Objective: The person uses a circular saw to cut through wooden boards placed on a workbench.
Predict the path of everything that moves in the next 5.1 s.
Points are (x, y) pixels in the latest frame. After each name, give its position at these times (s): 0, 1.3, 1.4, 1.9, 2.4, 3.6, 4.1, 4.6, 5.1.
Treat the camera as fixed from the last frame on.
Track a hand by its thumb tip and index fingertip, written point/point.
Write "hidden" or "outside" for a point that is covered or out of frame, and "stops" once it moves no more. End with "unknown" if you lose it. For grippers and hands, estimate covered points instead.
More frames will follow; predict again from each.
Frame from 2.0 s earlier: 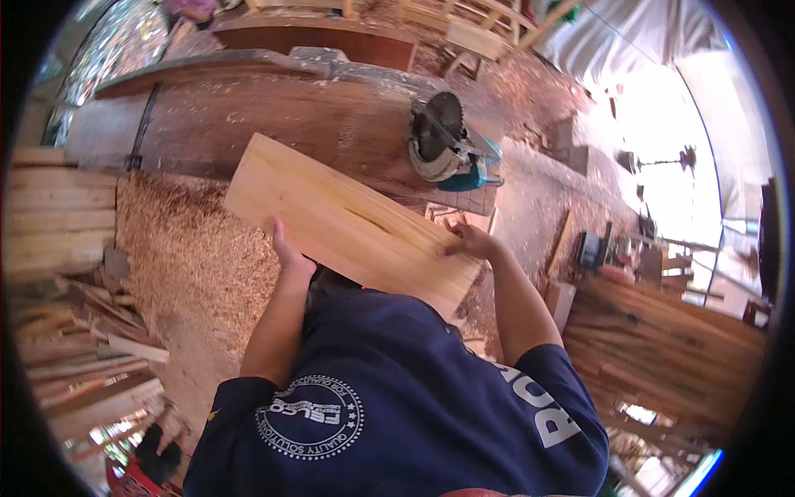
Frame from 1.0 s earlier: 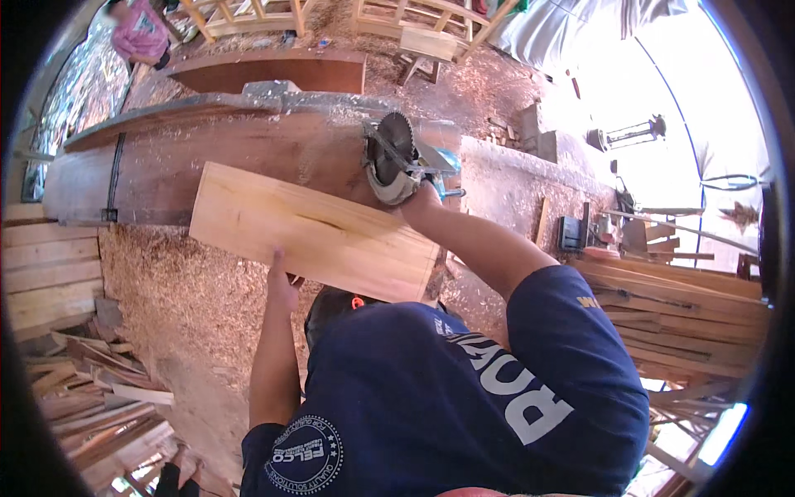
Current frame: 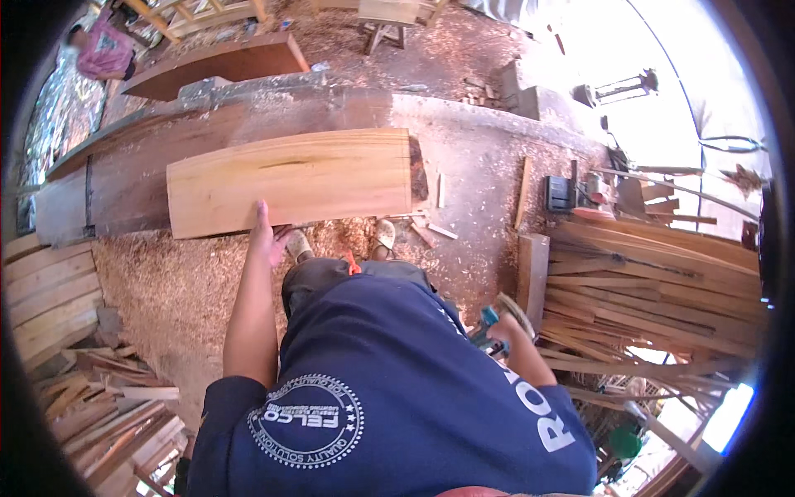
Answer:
light wooden board with dark streak: (289, 180) (291, 174) (304, 175) (328, 166) (353, 167) (334, 176) stops
teal circular saw: (502, 326) (475, 341) (477, 345) (489, 305) (472, 272) (445, 252) stops
pale wooden board with dark rough end: (419, 170) (196, 184) stops
left hand: (259, 200)/(279, 210) (191, 189)/(183, 192) (201, 188)/(191, 190) (223, 184)/(201, 185) (299, 142)/(274, 122) stops
right hand: (487, 337)/(492, 332) (463, 343)/(466, 338) (465, 347)/(469, 342) (484, 306)/(491, 298) (470, 294)/(478, 282) (444, 284)/(449, 272) stops

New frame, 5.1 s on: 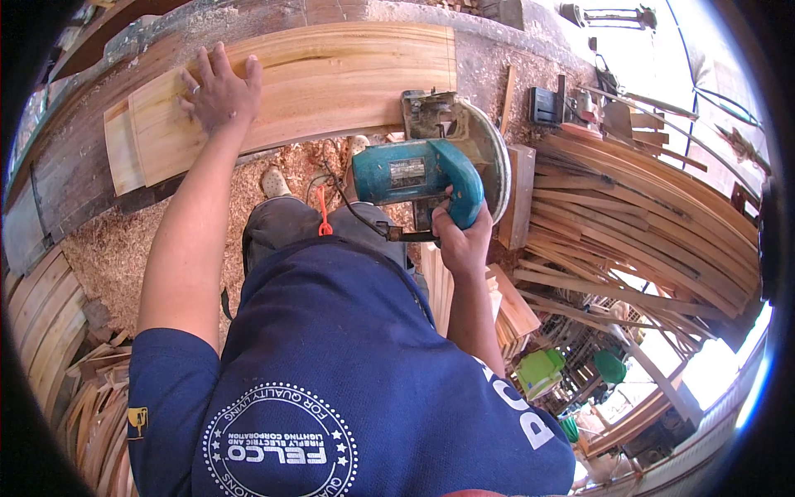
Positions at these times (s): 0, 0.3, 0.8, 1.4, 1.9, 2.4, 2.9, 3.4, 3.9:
teal circular saw: (436, 166) (437, 167) (436, 167) (434, 165) (434, 161) (434, 157) (433, 149) (431, 140) (430, 130)
right hand: (439, 210)/(445, 194) (440, 210)/(446, 193) (437, 212)/(443, 195) (433, 212)/(440, 196) (429, 211)/(437, 195) (432, 209)/(440, 192) (429, 200)/(437, 186) (429, 190)/(437, 177) (430, 182)/(436, 168)

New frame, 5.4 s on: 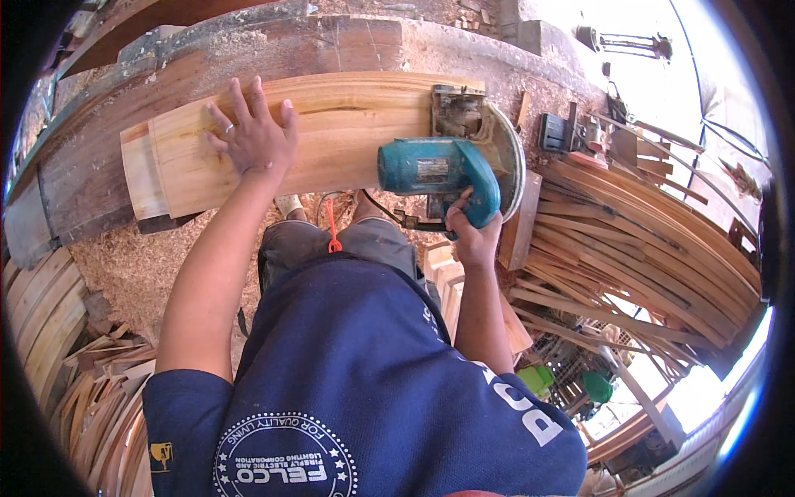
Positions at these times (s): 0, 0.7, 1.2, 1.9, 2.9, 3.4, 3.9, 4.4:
light wooden board with dark streak: (319, 134) (319, 134) (319, 134) (319, 134) (319, 134) (319, 134) (319, 134) (346, 137)
teal circular saw: (457, 162) (457, 155) (457, 152) (456, 139) (457, 130) (456, 123) (455, 131) (492, 255)
right hand: (452, 209)/(460, 197) (452, 208)/(462, 188) (454, 202)/(463, 184) (455, 188)/(464, 173) (455, 174)/(464, 149) (453, 167)/(460, 144) (455, 166)/(459, 147) (492, 274)/(494, 262)

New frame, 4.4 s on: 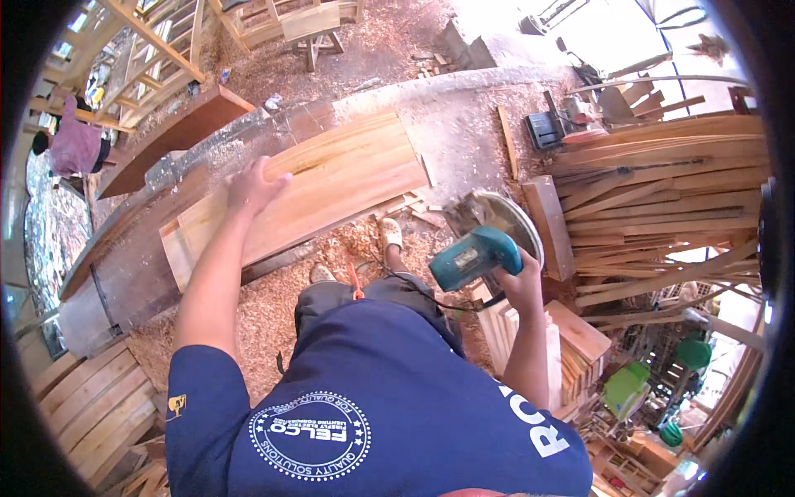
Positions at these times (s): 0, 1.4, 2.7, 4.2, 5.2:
light wooden board with dark streak: (302, 186) (316, 203) stops
teal circular saw: (489, 248) (493, 240) (446, 244) (447, 240) (444, 235)
left hand: (285, 180)/(263, 158) (294, 233)/(295, 231) (258, 186)/(249, 182) stops
right hand: (497, 267)/(495, 255) (499, 250)/(497, 242) (458, 272)/(460, 260) stops

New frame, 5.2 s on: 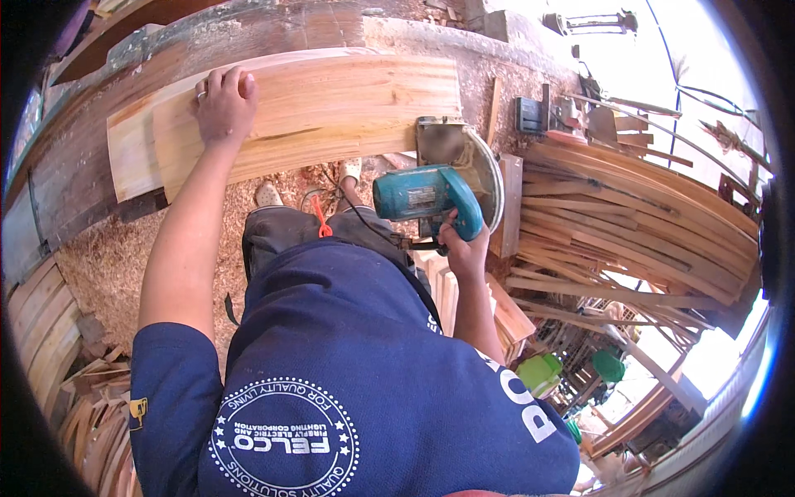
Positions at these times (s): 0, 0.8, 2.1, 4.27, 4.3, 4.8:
teal circular saw: (443, 186) (442, 181) (443, 167) (441, 135) (441, 135) (439, 124)
right hand: (444, 226)/(449, 217) (445, 220)/(450, 213) (446, 205)/(451, 197) (445, 175)/(451, 167) (445, 175)/(451, 167) (446, 165)/(451, 155)

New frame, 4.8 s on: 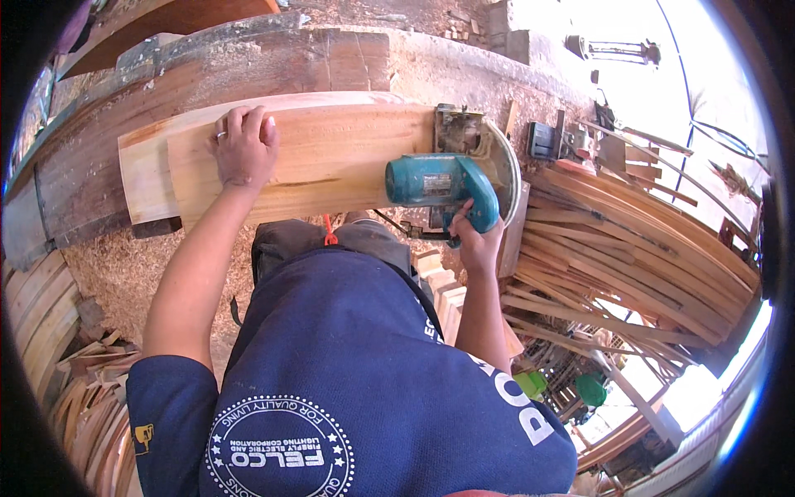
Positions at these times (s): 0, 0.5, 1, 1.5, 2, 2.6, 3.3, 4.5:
light wooden board with dark streak: (325, 160) (325, 160) (325, 160) (325, 160) (324, 163) (336, 167) (262, 189) (79, 230)
teal circular saw: (457, 175) (458, 166) (459, 158) (457, 150) (455, 139) (500, 226) (489, 246) hidden
left hand: (268, 124)/(261, 109) (269, 125)/(262, 113) (269, 126)/(262, 111) (268, 125)/(262, 110) (266, 120)/(257, 110) (292, 145)/(282, 136) (225, 205)/(233, 196) (113, 219)/(125, 213)
right hand: (458, 217)/(464, 207) (459, 207)/(465, 198) (460, 198)/(466, 188) (460, 189)/(466, 180) (458, 171)/(459, 155) (510, 252)/(509, 239) (487, 251)/(487, 246) (456, 284)/(457, 272)

